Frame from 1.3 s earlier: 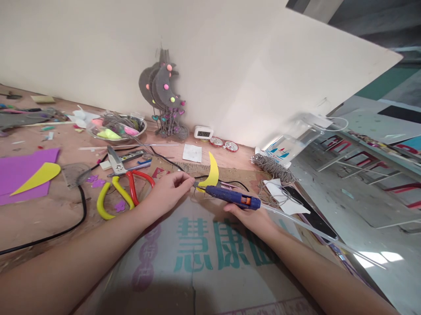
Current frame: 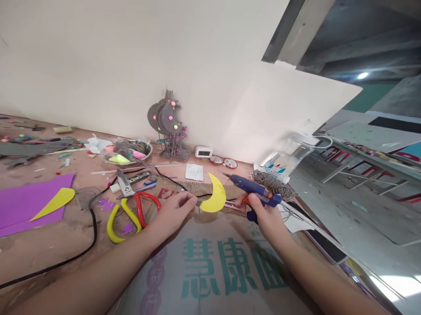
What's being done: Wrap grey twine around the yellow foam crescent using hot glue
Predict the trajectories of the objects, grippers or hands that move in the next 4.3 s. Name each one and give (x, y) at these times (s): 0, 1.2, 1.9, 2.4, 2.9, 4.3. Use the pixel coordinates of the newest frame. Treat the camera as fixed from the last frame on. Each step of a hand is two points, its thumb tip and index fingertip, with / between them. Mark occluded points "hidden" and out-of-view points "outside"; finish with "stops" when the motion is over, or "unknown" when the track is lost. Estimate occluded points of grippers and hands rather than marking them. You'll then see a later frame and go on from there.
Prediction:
yellow foam crescent: (218, 197) (218, 195) (207, 179) (213, 185) (219, 195) (214, 208)
blue hot glue gun: (254, 189) (206, 164) stops
grey twine strand: (199, 205) (198, 204) (192, 191) (197, 197) (201, 209) (209, 214)
left hand: (196, 198)/(195, 207) (198, 196)/(196, 205) (189, 187)/(189, 196) (195, 192)/(193, 200) (199, 201)/(199, 208) (205, 219)/(208, 212)
right hand: (249, 194)/(241, 202) (213, 169)/(213, 168) (207, 235)/(201, 219) (210, 217)/(209, 201) (205, 231)/(204, 235) (222, 212)/(217, 219)

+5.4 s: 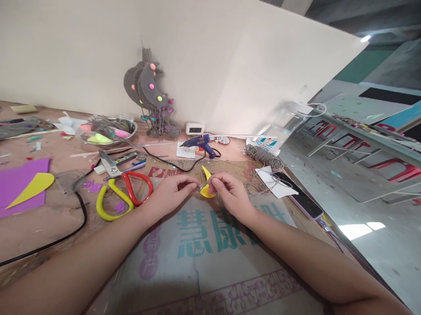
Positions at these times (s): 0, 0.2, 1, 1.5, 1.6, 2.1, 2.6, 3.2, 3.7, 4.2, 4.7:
yellow foam crescent: (207, 186) (212, 190) (226, 193) (222, 187) (221, 187) (221, 185) (222, 186) (213, 171) (214, 167) (212, 170) (210, 173)
grey twine strand: (201, 187) (200, 187) (201, 194) (198, 190) (198, 189) (198, 189) (199, 190) (194, 181) (195, 183) (198, 185) (198, 188)
left hand: (196, 186)/(201, 187) (195, 186)/(200, 185) (196, 189)/(201, 183) (194, 186)/(198, 181) (194, 186)/(198, 181) (195, 184)/(199, 185) (197, 185)/(200, 186) (192, 176)/(193, 176) (185, 170)/(188, 181) (198, 183)/(199, 186) (197, 184)/(196, 191)
right hand: (214, 179)/(210, 187) (214, 177)/(209, 179) (222, 167)/(222, 171) (211, 182)/(203, 177) (210, 185)/(201, 179) (210, 192)/(206, 189) (208, 186)/(207, 188) (221, 171)/(216, 180) (215, 176)/(214, 186) (213, 179)/(214, 189) (211, 182)/(211, 192)

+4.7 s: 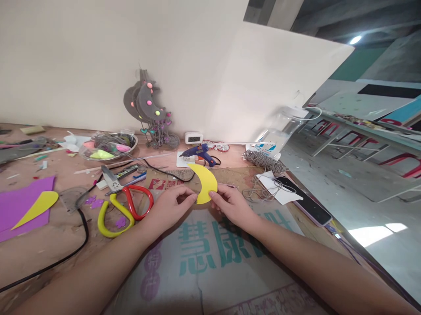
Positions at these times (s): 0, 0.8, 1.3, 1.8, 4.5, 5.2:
yellow foam crescent: (208, 183) (213, 178) (213, 174) (208, 208) (201, 207) (200, 207)
grey twine strand: (197, 199) (194, 194) (195, 191) (194, 194) (192, 189) (192, 188)
left hand: (196, 195)/(196, 202) (188, 184)/(188, 191) (191, 188)/(192, 192) (191, 185)/(191, 193) (187, 185)/(189, 192) (187, 184)/(190, 192)
right hand: (209, 193)/(211, 202) (214, 187)/(215, 199) (213, 188)/(214, 197) (216, 199)/(212, 200) (244, 238)/(218, 227) (199, 159)/(202, 155)

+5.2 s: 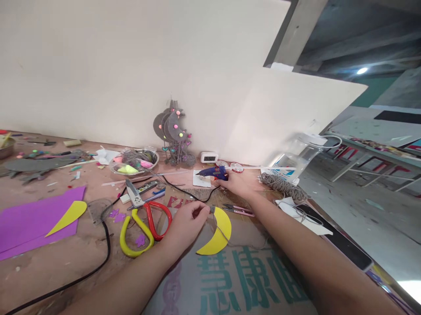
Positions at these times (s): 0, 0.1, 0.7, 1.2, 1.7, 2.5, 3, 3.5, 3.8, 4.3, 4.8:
blue hot glue gun: (215, 172) (217, 171) (253, 194) (251, 222) (247, 223) (246, 224) (247, 223) (248, 222) (248, 221) (248, 220) (258, 205)
right hand: (216, 180)/(218, 176) (218, 179)/(219, 177) (246, 199)/(241, 202) (242, 230)/(243, 229) (239, 231)/(237, 222) (239, 233)/(238, 226) (239, 231)/(237, 222) (240, 229)/(238, 221) (240, 228)/(237, 219) (240, 227)/(237, 218) (251, 211)/(249, 218)

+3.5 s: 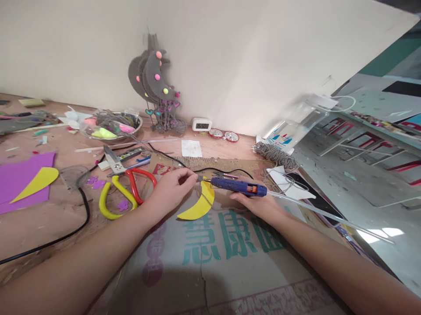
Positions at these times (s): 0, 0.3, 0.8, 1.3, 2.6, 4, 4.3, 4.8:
yellow foam crescent: (205, 202) (205, 202) (206, 203) (208, 201) (207, 195) (209, 210) (210, 215) (210, 218)
blue hot glue gun: (237, 186) (238, 186) (238, 185) (250, 170) (208, 139) stops
grey twine strand: (200, 181) (201, 181) (201, 182) (201, 179) (199, 174) (206, 184) (207, 189) (208, 191)
left hand: (196, 177)/(195, 184) (197, 176)/(196, 184) (197, 177)/(197, 185) (197, 176)/(197, 184) (194, 172)/(196, 180) (201, 183)/(200, 191) (202, 187)/(201, 195) (203, 189)/(202, 197)
right hand: (229, 194)/(227, 186) (229, 192)/(227, 184) (229, 192)/(227, 183) (243, 176)/(239, 183) (220, 172)/(225, 174) (222, 174)/(219, 176) (221, 176)/(218, 177) (220, 177)/(217, 178)

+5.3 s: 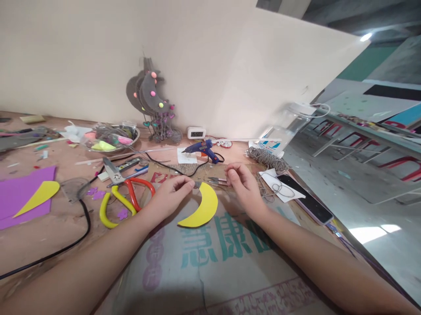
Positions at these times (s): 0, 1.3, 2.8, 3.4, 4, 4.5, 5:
yellow foam crescent: (207, 207) (207, 209) (210, 202) (208, 206) (209, 206) (210, 199) (214, 198)
left hand: (194, 183)/(193, 191) (196, 185)/(197, 189) (184, 172)/(184, 184) (196, 184)/(197, 183) (171, 162)/(171, 176) (184, 171)/(184, 181) (192, 178)/(189, 184)
right hand: (230, 170)/(224, 171) (208, 192)/(211, 200) (211, 186)/(213, 194) (209, 189)/(213, 198) (209, 188)/(213, 197) (214, 182)/(214, 189) (216, 181)/(217, 188)

